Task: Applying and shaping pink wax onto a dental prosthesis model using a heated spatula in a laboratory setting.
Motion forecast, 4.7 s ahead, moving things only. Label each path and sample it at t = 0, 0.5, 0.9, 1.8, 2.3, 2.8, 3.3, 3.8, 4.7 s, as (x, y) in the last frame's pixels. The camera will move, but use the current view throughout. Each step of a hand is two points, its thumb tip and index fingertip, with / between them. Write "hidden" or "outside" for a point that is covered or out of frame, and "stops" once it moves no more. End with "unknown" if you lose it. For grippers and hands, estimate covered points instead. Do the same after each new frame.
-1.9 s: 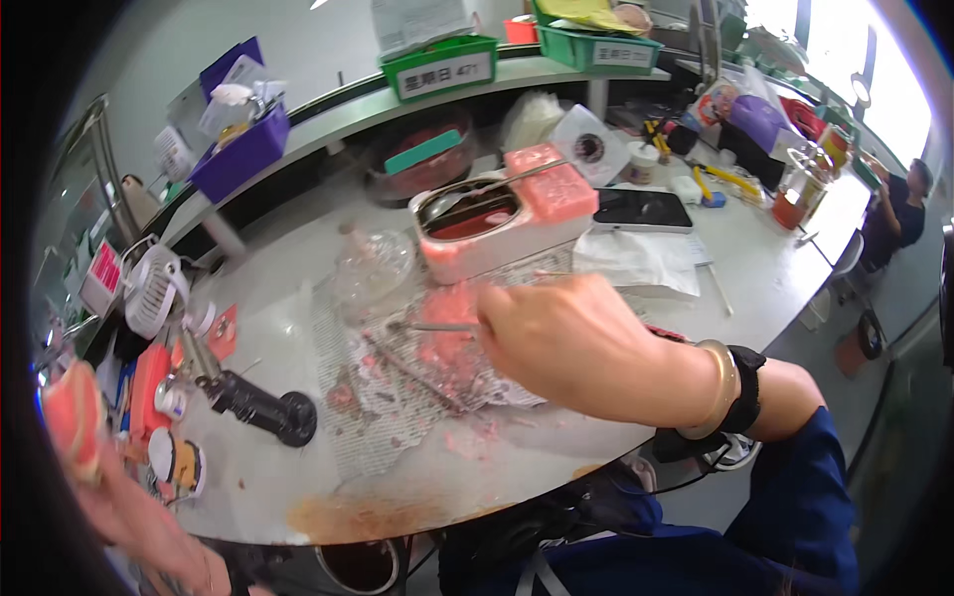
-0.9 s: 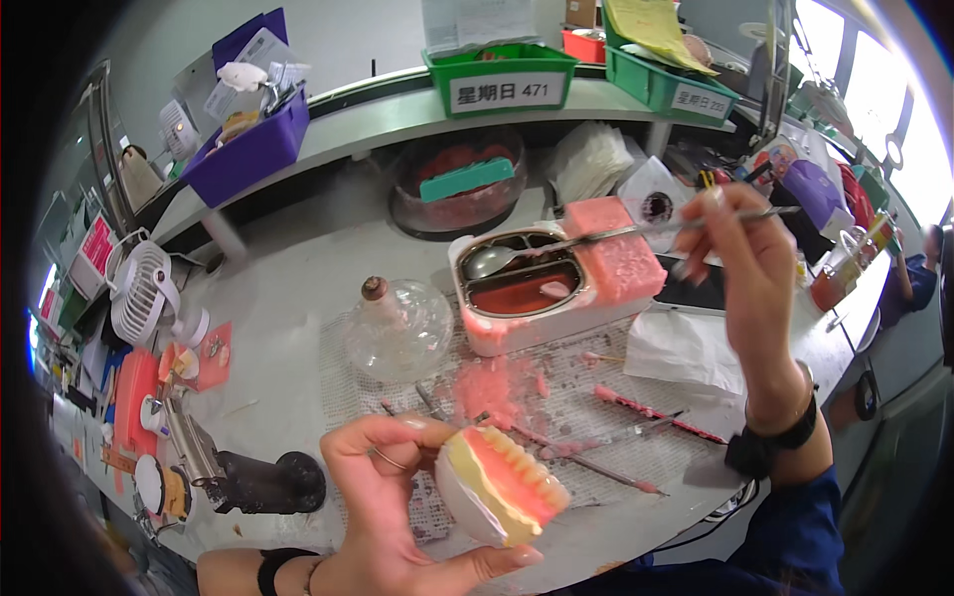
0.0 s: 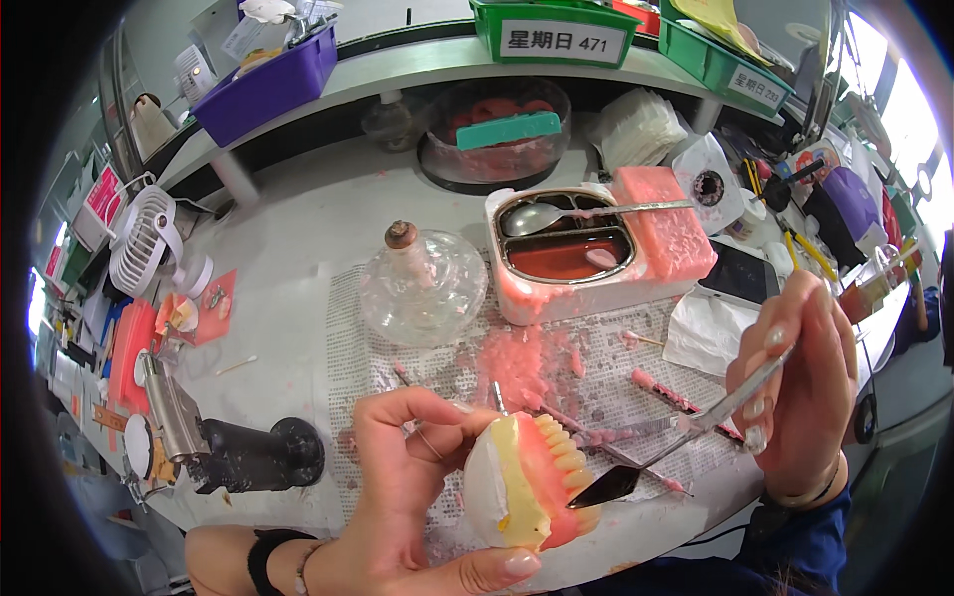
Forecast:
pink wax denture on plaster model: (529, 481) (531, 482) (536, 487) (531, 491) (535, 495) (541, 498) (526, 489) (532, 497) (528, 500)
metal wax spatula: (708, 419) (752, 449) (771, 469) (758, 438) (766, 524) (771, 524) (765, 496) (795, 391) (739, 495)
bunch of thin metal carving tools: (455, 402) (454, 401) (459, 402) (451, 405) (444, 409) (448, 415) (438, 413) (450, 416) (450, 416)
left hand: (539, 562)/(465, 395) (539, 555)/(454, 405) (543, 566)/(464, 413) (537, 567)/(463, 415) (552, 568)/(453, 442) (555, 571)/(460, 455) (537, 561)/(454, 456) (551, 575)/(480, 444) (537, 582)/(477, 452)
right hand: (821, 286)/(777, 336) (891, 378)/(812, 401) (908, 438)/(843, 439) (906, 324)/(832, 363) (861, 556)/(835, 528) (860, 564)/(832, 531) unknown

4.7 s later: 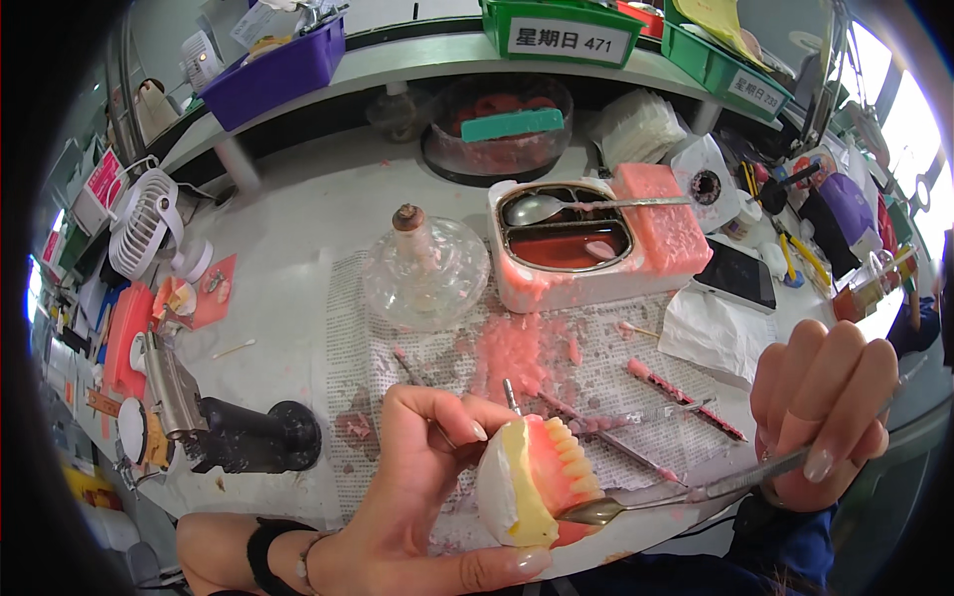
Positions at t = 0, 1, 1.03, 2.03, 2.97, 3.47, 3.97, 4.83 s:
pink wax denture on plaster model: (537, 481) (545, 481) (543, 479) (543, 484) (547, 495) (544, 495) stops
metal wax spatula: (745, 477) (740, 432) (735, 440) (747, 516) (743, 449) (754, 406) (735, 327) (776, 453)
bunch of thin metal carving tools: (462, 395) (478, 392) (474, 392) (479, 395) (483, 399) (474, 398) stops
left hand: (543, 566)/(489, 431) (541, 559)/(480, 427) (539, 559)/(480, 427) (535, 562)/(484, 424) (534, 572)/(490, 436) (541, 581)/(481, 438) (544, 577)/(469, 438) (549, 578)/(460, 443)
right hand: (905, 435)/(813, 465) (842, 284)/(808, 329) (851, 294)/(814, 348) (861, 501)/(818, 518) (872, 332)/(819, 385) (872, 323)/(825, 346) (804, 245)/(777, 263) (907, 385)/(855, 398)

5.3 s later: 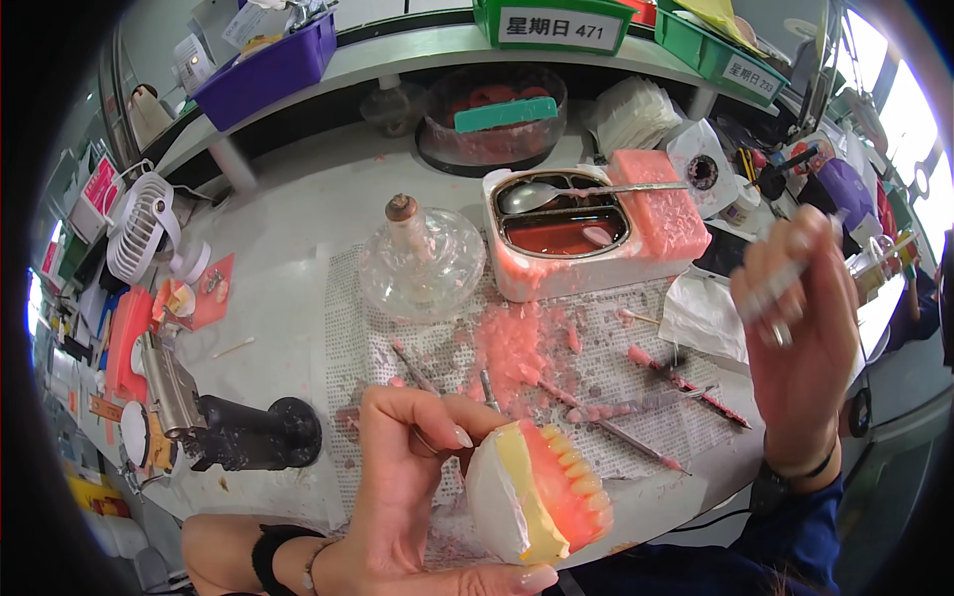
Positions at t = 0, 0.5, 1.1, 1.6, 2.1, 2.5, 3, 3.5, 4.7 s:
metal wax spatula: (748, 313) (737, 487) (680, 221) (759, 452) (769, 464) (665, 226) (739, 438) (777, 459) (768, 491)
left hand: (558, 581)/(473, 427) (531, 566)/(438, 437) (537, 569)/(469, 441) (543, 580)/(452, 437) (553, 573)/(468, 438) (548, 581)/(470, 438) (522, 564)/(459, 436) (532, 567)/(463, 435) (548, 572)/(475, 427)
right hand: (826, 223)/(790, 231) (870, 486)/(833, 476) (725, 203)/(691, 204) (901, 382)/(839, 407) (902, 420)/(859, 425) (706, 212)/(676, 219) (873, 332)/(818, 369) (909, 396)/(853, 414) (855, 514)/(842, 488)

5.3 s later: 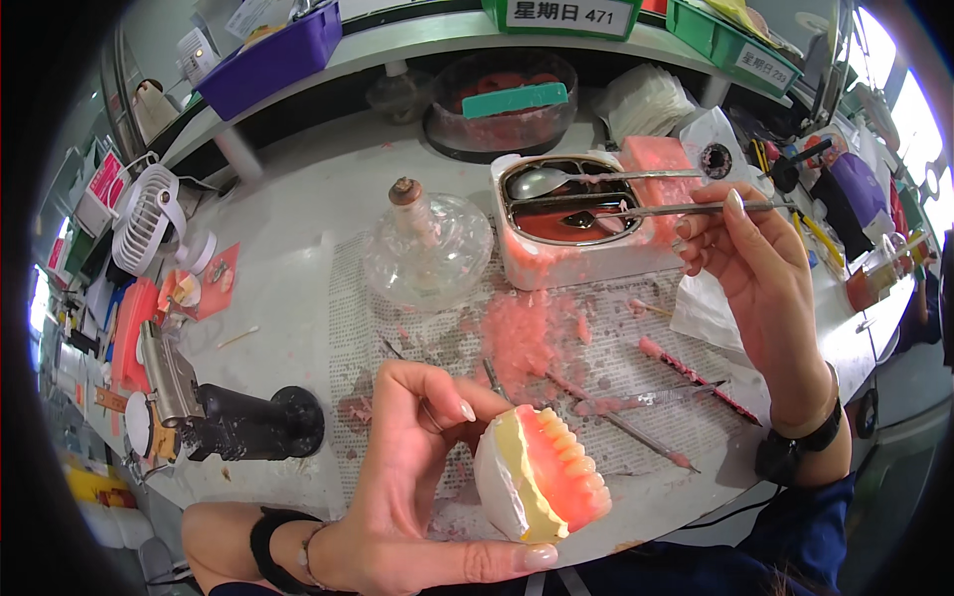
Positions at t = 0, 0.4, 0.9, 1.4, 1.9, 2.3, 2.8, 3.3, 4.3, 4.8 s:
pink wax denture on plaster model: (541, 474) (541, 476) (534, 489) (544, 494) (544, 501) (542, 495) (540, 480) (538, 481) (536, 496) (545, 499)
metal wax spatula: (678, 210) (675, 217) (770, 152) (753, 159) (795, 166) (667, 221) (782, 332) (763, 459) (765, 365) (772, 471)
bunch of thin metal carving tools: (452, 375) (450, 373) (458, 380) (459, 379) (451, 386) (448, 378) (459, 386) (455, 397) (428, 403) (436, 395)
left hand: (547, 557)/(472, 414) (546, 555)/(472, 414) (535, 569)/(458, 421) (547, 575)/(473, 426) (545, 578)/(465, 430) (553, 566)/(478, 419) (542, 562)/(484, 383) (523, 558)/(481, 387) (527, 566)/(475, 404) (534, 555)/(480, 413)
right hand: (742, 197)/(703, 200) (750, 202)/(706, 198) (823, 147)/(796, 144) (768, 155)/(758, 156) (813, 158)/(792, 155) (709, 213)/(672, 212) (876, 248)/(828, 278) (916, 366)/(847, 405) (861, 258)/(817, 282) (923, 407)/(840, 421)

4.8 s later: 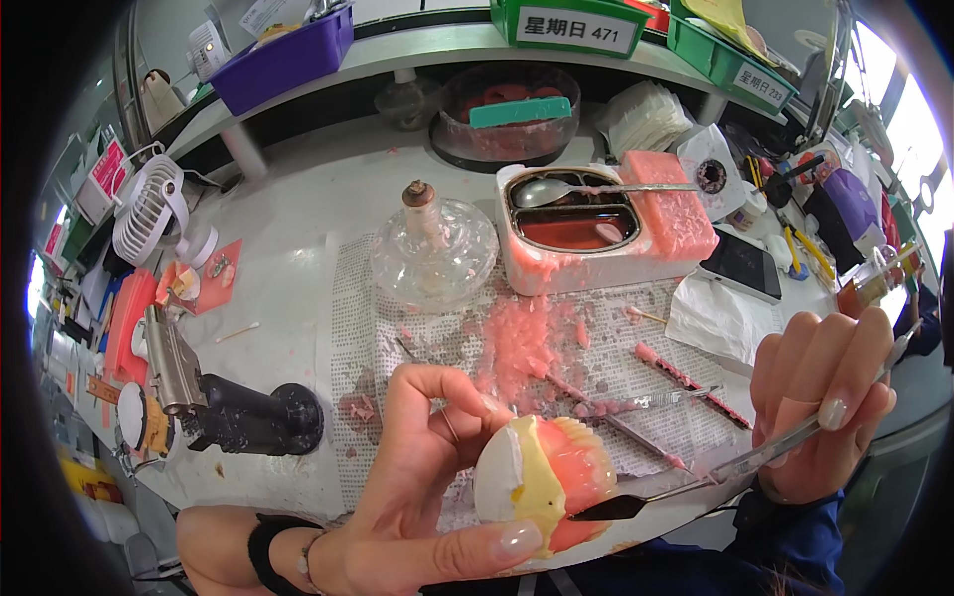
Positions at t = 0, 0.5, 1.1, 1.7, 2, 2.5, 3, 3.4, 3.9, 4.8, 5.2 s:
pink wax denture on plaster model: (544, 487) (535, 495) (541, 492) (539, 498) (545, 505) (542, 499) (542, 497) (543, 498) (544, 506) (551, 507) (551, 510)
metal wax spatula: (760, 454) (776, 352) (758, 419) (763, 469) (722, 260) (708, 320) (744, 466) (753, 469) (674, 225) (752, 466) (713, 412)
bunch of thin metal carving tools: (440, 387) (420, 374) stops
left hand: (535, 541)/(480, 406) (513, 549)/(472, 409) (521, 545)/(477, 420) (516, 539)/(479, 424) (509, 544)/(487, 429) (515, 535)/(488, 422) (517, 529)/(486, 423) (515, 524)/(486, 423) (503, 522)/(492, 430) (524, 512)/(493, 436) (524, 523)/(497, 431)
right hand: (904, 387)/(823, 407) (897, 311)/(839, 331) (877, 289)/(827, 333) (906, 402)/(833, 410) (807, 241)/(756, 244) (777, 236)/(740, 253) (897, 407)/(810, 429) (900, 403)/(815, 434) (730, 214)/(689, 214) (882, 394)/(817, 418) (832, 314)/(762, 347)

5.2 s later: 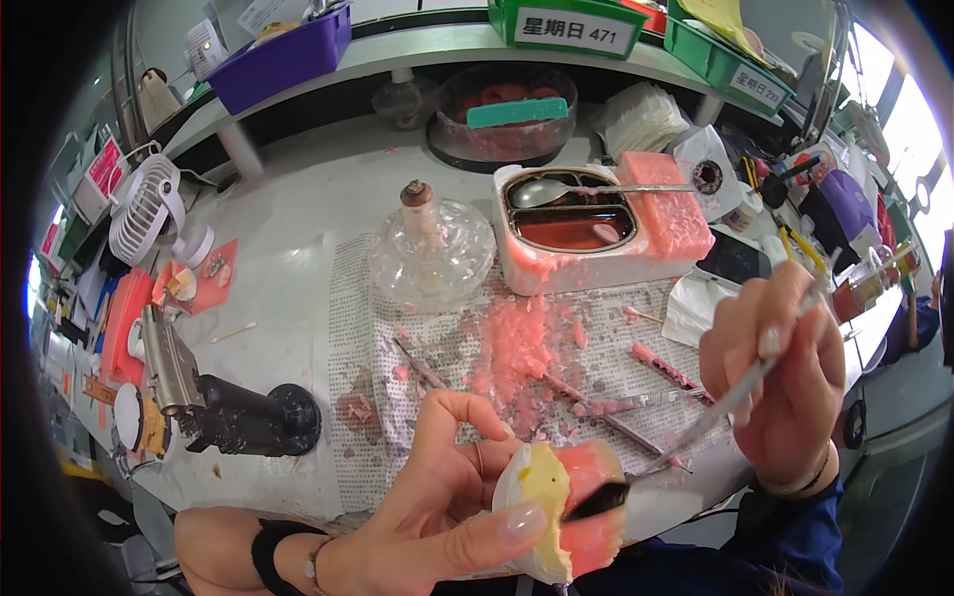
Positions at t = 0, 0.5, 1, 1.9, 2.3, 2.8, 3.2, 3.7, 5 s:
pink wax denture on plaster model: (559, 510) (566, 514) (564, 514) (552, 496) (549, 499) (545, 504) (541, 507) stops
metal wax spatula: (718, 411) (669, 292) (670, 235) (725, 408) (748, 445) (656, 231) (712, 433) (723, 423) (736, 514)
bunch of thin metal carving tools: (426, 372) (428, 377) (425, 376) (461, 383) (462, 384) (463, 386) (464, 384) (465, 389) (455, 385)
left hand: (534, 523)/(503, 431) (543, 534)/(517, 432) (541, 549)/(504, 432) (570, 574)/(475, 426) (566, 576)/(481, 423) (556, 579)/(483, 434) (568, 571)/(467, 432) (555, 586)/(495, 446) (553, 556)/(470, 457)
right hand: (835, 316)/(766, 347) (733, 235)/(702, 257) (735, 218)/(696, 230) (827, 277)/(789, 328) (866, 372)/(809, 397) (705, 217)/(673, 227) (816, 309)/(767, 356) (846, 363)/(789, 387) (832, 530)/(810, 516)

